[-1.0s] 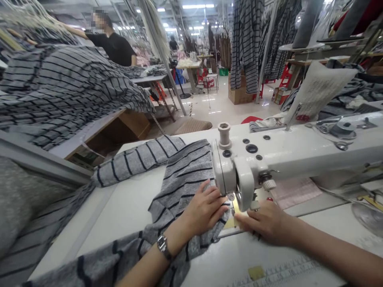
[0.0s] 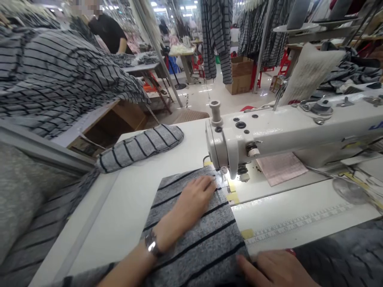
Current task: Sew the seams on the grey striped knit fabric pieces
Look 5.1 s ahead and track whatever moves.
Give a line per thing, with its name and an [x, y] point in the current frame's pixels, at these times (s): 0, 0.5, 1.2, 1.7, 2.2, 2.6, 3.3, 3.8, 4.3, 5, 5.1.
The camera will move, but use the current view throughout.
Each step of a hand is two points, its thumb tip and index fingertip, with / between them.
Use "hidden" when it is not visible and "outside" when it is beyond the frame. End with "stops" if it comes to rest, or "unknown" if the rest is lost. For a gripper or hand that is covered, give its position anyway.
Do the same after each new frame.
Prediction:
grey striped knit garment: [194, 235] [198, 236] [194, 229] [201, 227] [199, 225] [189, 219] [188, 218] [187, 228] [190, 221] [191, 205] [192, 205]
red thread snips: [290, 253] [263, 194] [254, 186] [254, 186] [254, 186] [259, 186] [258, 175] [256, 177] [257, 174] hidden hidden
left hand: [206, 192]/[218, 188] [212, 185]/[216, 178] [205, 205]/[205, 188] [208, 211]/[201, 208] [208, 182]/[209, 180] [219, 200]/[222, 188] [220, 198]/[226, 196] [222, 210]/[230, 204] [222, 200]/[228, 195] [220, 185]/[225, 180] [221, 185]/[226, 182]
right hand: [251, 270]/[237, 257] [230, 214]/[223, 200] [225, 211]/[231, 207] [226, 210]/[230, 208] [225, 209]/[222, 200] [232, 218]/[226, 204] [236, 203]/[240, 201] [238, 199]/[238, 202] [235, 197]/[232, 194] [238, 174]/[242, 180] [239, 170]/[243, 177]

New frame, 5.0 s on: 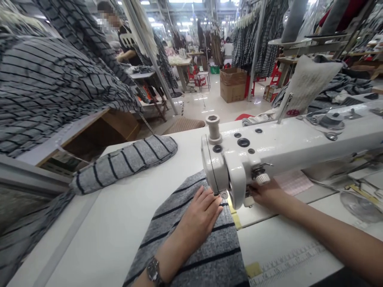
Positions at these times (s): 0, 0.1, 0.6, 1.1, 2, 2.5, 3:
grey striped knit garment: [186, 235] [187, 237] [179, 241] [153, 214] [148, 226] [149, 220] [143, 224]
left hand: [220, 206]/[225, 200] [221, 208]/[226, 202] [181, 204]/[193, 199] [144, 239]/[152, 210] [224, 214]/[229, 204] [222, 210]/[226, 205] [220, 211]/[224, 207]
right hand: [239, 191]/[244, 198] [241, 187]/[246, 195] [241, 194]/[246, 197] [246, 191]/[251, 197] [248, 190]/[249, 193] [247, 192]/[252, 196] [246, 194]/[251, 200]

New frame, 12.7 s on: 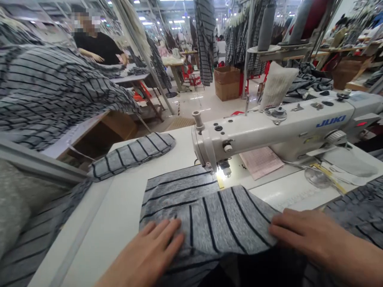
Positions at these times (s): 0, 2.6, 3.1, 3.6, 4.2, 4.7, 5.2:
grey striped knit garment: [203, 219] [183, 212] [177, 217] [218, 209] [216, 211] [217, 216] [180, 209]

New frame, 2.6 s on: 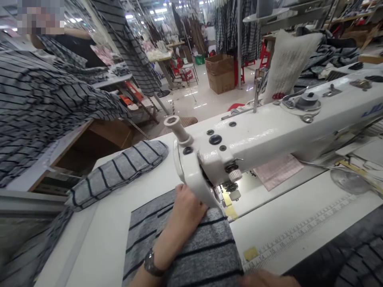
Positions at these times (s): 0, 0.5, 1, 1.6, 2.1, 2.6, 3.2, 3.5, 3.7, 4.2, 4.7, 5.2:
grey striped knit garment: [186, 243] [176, 256] [229, 236] [227, 238] [228, 243] [180, 242] [183, 254] [191, 273] [189, 254] [191, 256] [192, 261] [189, 255]
left hand: [209, 194]/[207, 196] [215, 218]/[221, 207] [221, 205]/[216, 197] [222, 204]/[215, 195] [224, 205]/[216, 192] [208, 190]/[210, 193] [195, 273]/[203, 276] [173, 239]/[189, 242] [206, 275]/[218, 275] [209, 275]/[219, 267] [206, 269]/[210, 261] outside/[249, 276]

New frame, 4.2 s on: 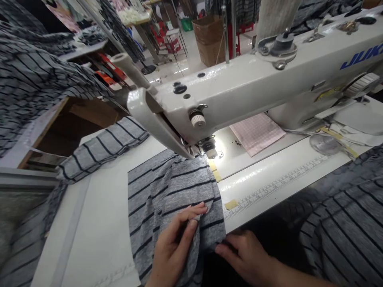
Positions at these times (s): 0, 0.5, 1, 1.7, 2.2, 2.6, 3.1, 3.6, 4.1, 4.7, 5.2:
grey striped knit garment: [177, 211] [176, 213] [173, 209] [173, 209] [171, 204] [168, 204] [165, 205] [168, 210] [164, 200] [157, 180] [156, 175]
red thread snips: hidden hidden hidden [263, 192] [254, 190] [254, 189] [254, 190] [258, 192] [258, 193] [240, 159] hidden
left hand: [191, 222]/[200, 217] [187, 217]/[193, 213] [210, 231]/[224, 220] [219, 235]/[225, 226] [208, 223]/[217, 225] [198, 177]/[201, 171] [205, 184]/[209, 174] [211, 197]/[212, 186] [211, 211]/[218, 202] [196, 177]/[203, 176] [191, 163]/[195, 169]
right hand: [216, 250]/[218, 260] [229, 246]/[224, 242] [240, 239]/[225, 226] [238, 216]/[221, 209] [229, 220]/[222, 216] [227, 217]/[218, 215] [231, 220]/[221, 217] [236, 220]/[226, 217] [231, 211]/[225, 216] [220, 180]/[211, 180] [216, 170]/[207, 169]

